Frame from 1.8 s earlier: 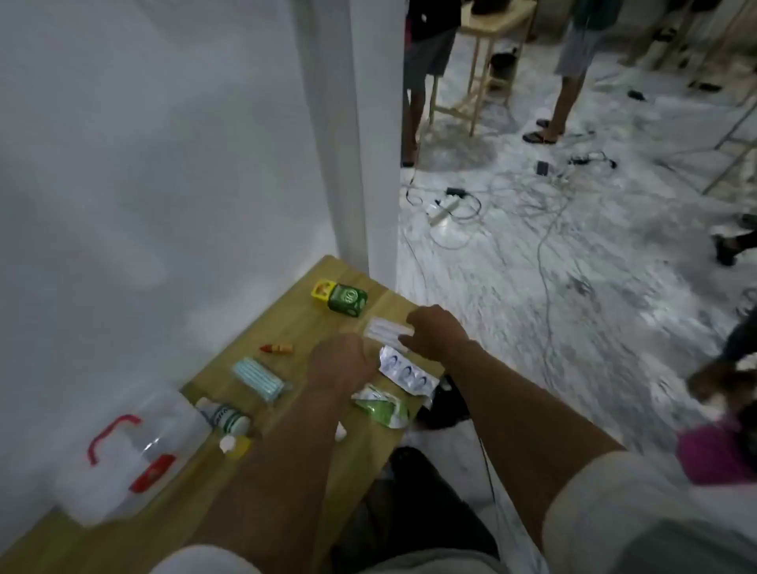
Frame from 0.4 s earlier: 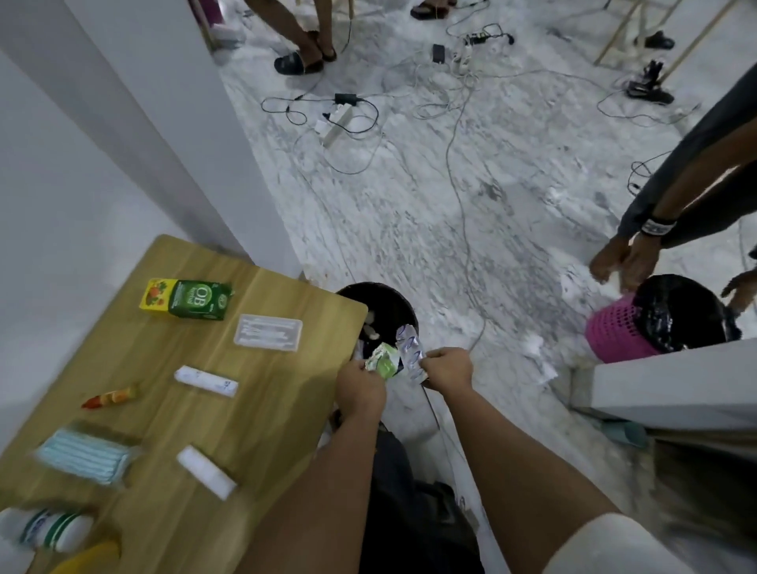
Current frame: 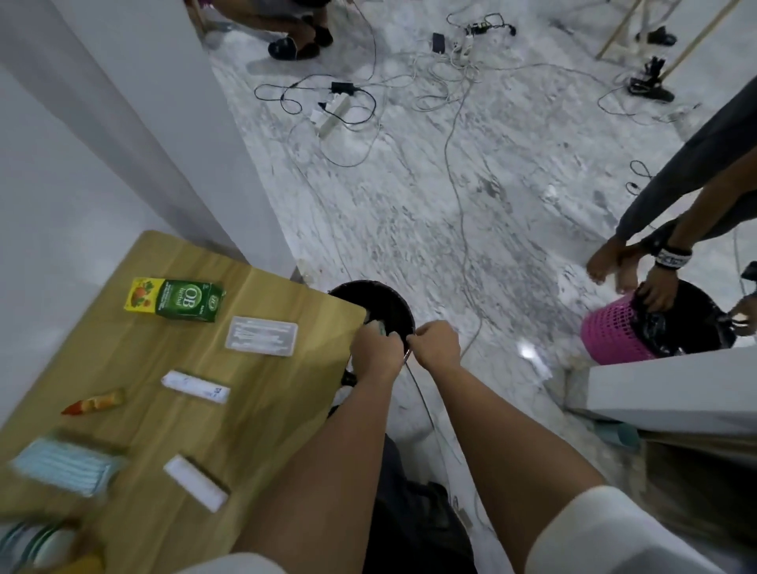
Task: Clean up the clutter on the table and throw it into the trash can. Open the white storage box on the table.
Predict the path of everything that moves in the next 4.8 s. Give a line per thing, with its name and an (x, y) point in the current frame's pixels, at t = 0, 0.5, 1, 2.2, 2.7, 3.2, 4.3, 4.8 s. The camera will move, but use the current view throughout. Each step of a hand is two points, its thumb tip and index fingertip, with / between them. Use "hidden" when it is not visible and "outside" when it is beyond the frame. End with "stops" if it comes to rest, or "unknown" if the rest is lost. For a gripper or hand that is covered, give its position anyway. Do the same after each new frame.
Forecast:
silver blister pack: (386, 357) (363, 359) stops
left hand: (388, 335)/(375, 330) (131, 414)/(126, 403) outside outside outside outside outside outside
right hand: (416, 347)/(423, 349) (207, 379)/(224, 337) outside outside outside outside outside (20, 457)/(44, 425)

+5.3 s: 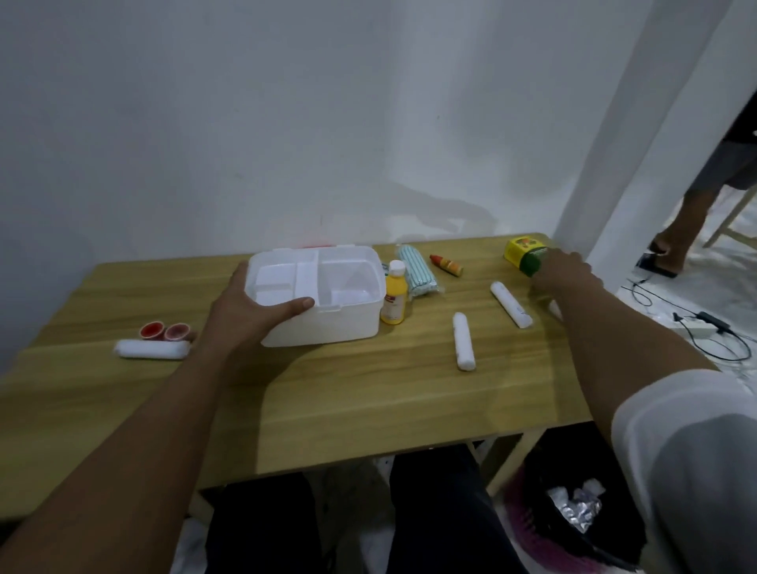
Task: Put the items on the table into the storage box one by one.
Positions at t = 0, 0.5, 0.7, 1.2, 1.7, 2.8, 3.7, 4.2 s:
green and yellow carton: (529, 256) (455, 199) (379, 224) (344, 281) (326, 291) (332, 293) stops
flat clear plastic case: (555, 310) (555, 310) (555, 310) (555, 310) (555, 310) (558, 301) (353, 275) hidden
left hand: (309, 299)/(267, 259) (310, 307)/(271, 255) (307, 307)/(270, 256) (301, 302)/(263, 251) (303, 310)/(280, 256) stops
right hand: (535, 288)/(557, 263) (476, 220)/(480, 199) (413, 233)/(402, 206) (357, 276)/(348, 258) (329, 299)/(326, 285) (562, 301)/(572, 307) (384, 266)/(373, 252) (321, 295)/(321, 278)

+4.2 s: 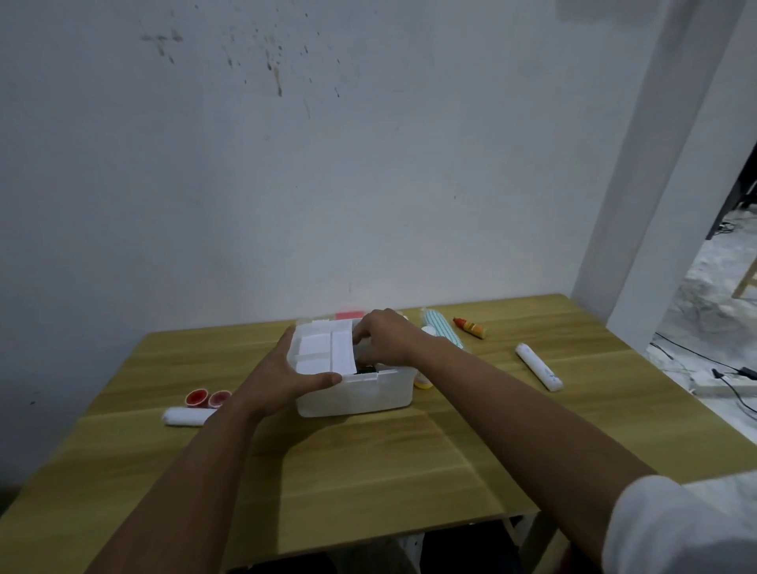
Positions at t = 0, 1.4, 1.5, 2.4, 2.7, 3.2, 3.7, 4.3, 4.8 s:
pack of blue face masks: (441, 328) (437, 318) (432, 302) hidden hidden hidden hidden hidden hidden
yellow bottle with white cap: (422, 379) (422, 379) (422, 379) (422, 379) (422, 379) (430, 365) (417, 291) (387, 342) (387, 342)
right hand: (354, 362)/(353, 345) (443, 332)/(457, 320) (438, 317)/(452, 301) (369, 372)/(367, 371) (372, 341)/(367, 337) (430, 348)/(420, 335) (415, 267)/(411, 254) (393, 303)/(387, 298) (405, 336)/(419, 338)

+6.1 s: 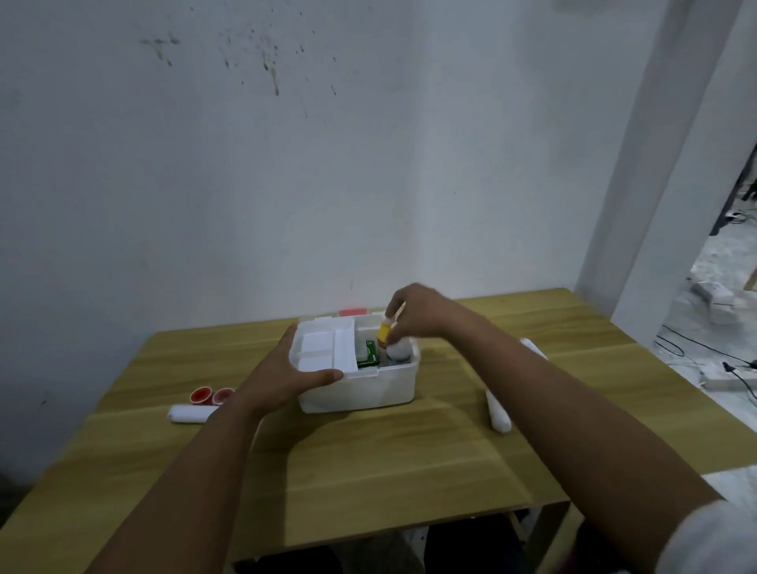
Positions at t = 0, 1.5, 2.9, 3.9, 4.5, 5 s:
white gauze roll: (532, 348) (532, 348) (530, 350) (445, 319) (408, 322) (404, 326)
white gauze roll: (497, 411) (497, 411) (497, 411) (438, 329) (397, 332) (397, 333)
right hand: (388, 342)/(390, 320) (378, 336)/(373, 333) (542, 362)/(537, 357) (424, 315)/(447, 284) (387, 320)/(411, 295) (386, 323)/(397, 297)

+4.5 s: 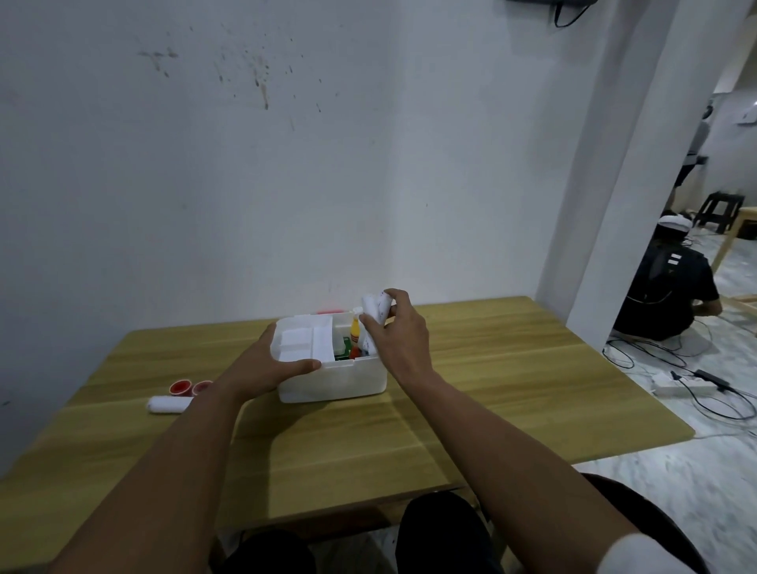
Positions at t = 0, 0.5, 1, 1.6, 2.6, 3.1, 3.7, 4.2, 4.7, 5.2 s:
white gauze roll: (381, 315) (377, 320) (379, 329) (382, 341) stops
white gauze roll: (370, 322) (370, 324) (374, 333) (379, 344) stops
white gauze roll: (170, 405) (170, 405) (170, 405) (170, 405) (170, 405) (170, 405) (188, 401) (196, 399) (321, 333) (320, 348)
red tape roll: (180, 387) (180, 387) (180, 387) hidden hidden (297, 326) (280, 360) stops
red tape roll: (202, 387) (202, 387) (202, 387) hidden (214, 372) (305, 322) (298, 351) stops
left hand: (318, 364)/(295, 322) (317, 364)/(295, 323) (319, 363)/(296, 321) (216, 377)/(201, 354) (221, 377)/(216, 385) (313, 332)/(309, 324) (288, 333)/(283, 323) (206, 408)/(182, 409) (328, 328)/(311, 315) (275, 306)/(268, 336)
right hand: (362, 314)/(385, 293) (361, 317)/(372, 295) (357, 334)/(367, 329) (349, 362)/(363, 313) (351, 362)/(374, 308) (352, 361)/(373, 308) (353, 362)/(371, 309) (351, 362)/(369, 310) (353, 361)/(376, 308) (374, 306)/(373, 321)

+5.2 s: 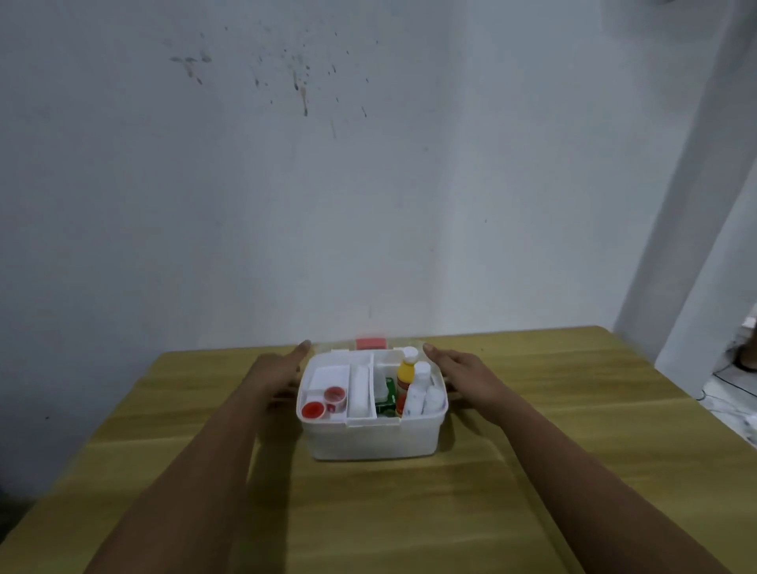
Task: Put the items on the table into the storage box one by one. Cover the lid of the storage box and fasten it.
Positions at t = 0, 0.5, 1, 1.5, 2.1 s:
left hand: (309, 341)/(301, 374) (312, 305)/(316, 345) (294, 301)/(313, 311) (336, 395)/(316, 367) (360, 443)/(314, 368)
right hand: (424, 347)/(421, 360) (408, 326)/(412, 338) (433, 319)/(434, 305) (404, 398)/(421, 371) (385, 433)/(425, 371)

